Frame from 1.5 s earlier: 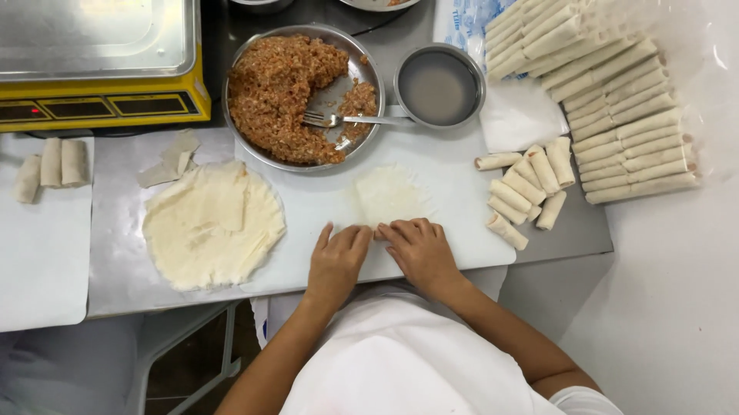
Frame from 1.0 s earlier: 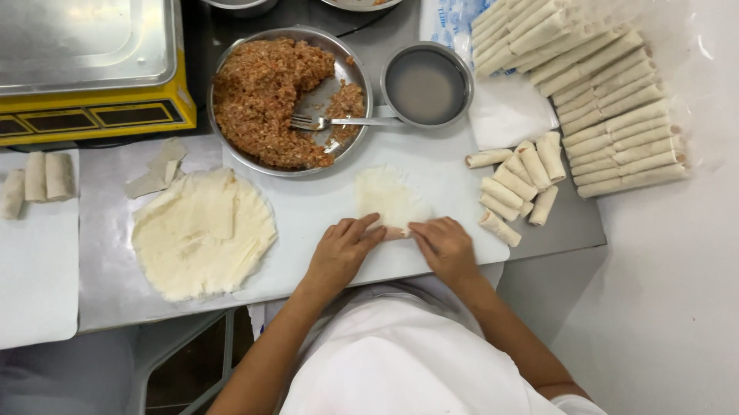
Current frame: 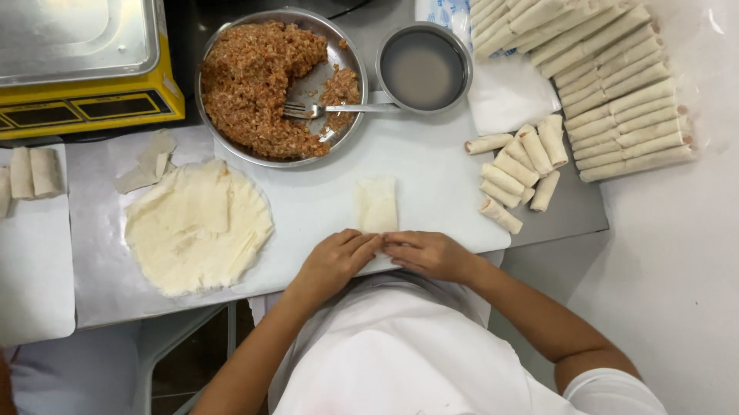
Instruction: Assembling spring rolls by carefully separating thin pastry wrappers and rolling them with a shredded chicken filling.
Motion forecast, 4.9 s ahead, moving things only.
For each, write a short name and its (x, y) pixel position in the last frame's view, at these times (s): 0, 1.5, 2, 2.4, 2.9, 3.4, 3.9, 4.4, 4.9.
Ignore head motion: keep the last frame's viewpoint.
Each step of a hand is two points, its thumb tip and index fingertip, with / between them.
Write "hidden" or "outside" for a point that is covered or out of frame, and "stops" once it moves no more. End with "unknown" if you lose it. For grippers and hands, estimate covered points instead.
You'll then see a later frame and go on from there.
short spring roll with filling: (378, 214) (377, 217) (377, 208) (376, 205) (377, 209) (377, 190) (383, 180) (467, 174) (514, 152)
left hand: (374, 249)/(384, 235) (371, 248)/(373, 238) (374, 241)/(375, 225) (369, 212)/(372, 208) (375, 222)/(378, 214) (362, 177)/(362, 178) (372, 189)/(376, 169) (316, 217)/(308, 194) (209, 226)/(207, 219)
right hand: (393, 260)/(385, 248) (389, 235)/(387, 199) (384, 239)/(379, 229) (382, 211)/(379, 199) (384, 225)/(381, 212) (388, 175)/(385, 166) (385, 192)/(388, 171) (469, 187)/(471, 172) (439, 201)/(444, 176)

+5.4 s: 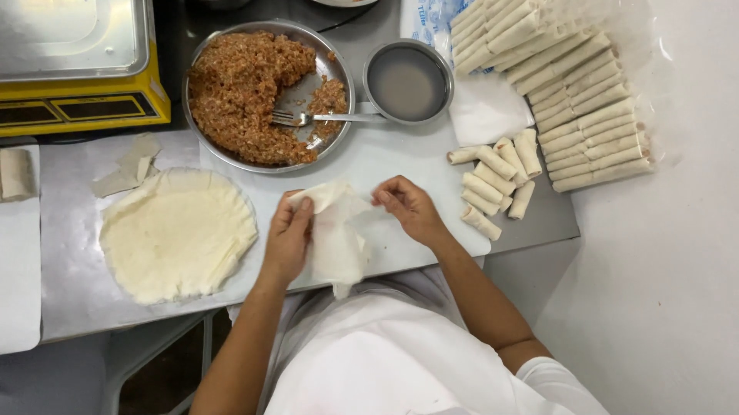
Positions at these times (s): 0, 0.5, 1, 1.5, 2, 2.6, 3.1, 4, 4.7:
stack of round pastry wrappers: (178, 236) (178, 236) (175, 230) (353, 230) (426, 244) (370, 212) (407, 167) (385, 201) (270, 159)
small torn pastry wrapper: (336, 231) (224, 213) (224, 213) (224, 213) (224, 213) (250, 219) (314, 211) (442, 165) (442, 165)
thin translucent pastry wrapper: hidden hidden hidden hidden hidden hidden hidden (294, 204) (40, 329)
left hand: (305, 202)/(312, 199) (305, 258)/(296, 231) (234, 262)/(224, 251) (340, 245)/(347, 238) (282, 240)/(275, 218) (256, 254)/(263, 227) (349, 257)/(331, 210) (281, 199)/(285, 198) (96, 343)/(49, 361)
right hand: (383, 198)/(376, 191) (399, 216)/(399, 198) (236, 215)/(218, 168) (353, 232)/(346, 194) (414, 237)/(434, 252) (420, 209)/(440, 168) (408, 198)/(417, 198) (442, 188)/(438, 180) (272, 235)/(252, 231)

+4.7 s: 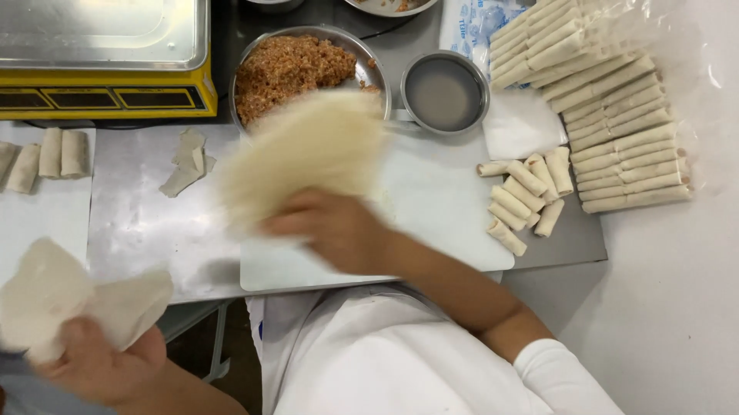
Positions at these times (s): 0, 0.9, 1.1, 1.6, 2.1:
stack of round pastry wrappers: (306, 159) (235, 209) stops
small torn pastry wrapper: (477, 177) (477, 177) (477, 177) (461, 182) (449, 257)
thin translucent pastry wrapper: (81, 302) (413, 221) (412, 241) (388, 204) (385, 208)
left hand: (130, 320)/(87, 334) (372, 211)/(387, 194) (366, 222)/(381, 205) (397, 252)/(406, 221) (416, 236)/(404, 173)
right hand: (303, 232)/(285, 227) (417, 209)/(423, 200) (429, 232)/(432, 228) (432, 221)/(437, 195) (450, 209)/(443, 203)

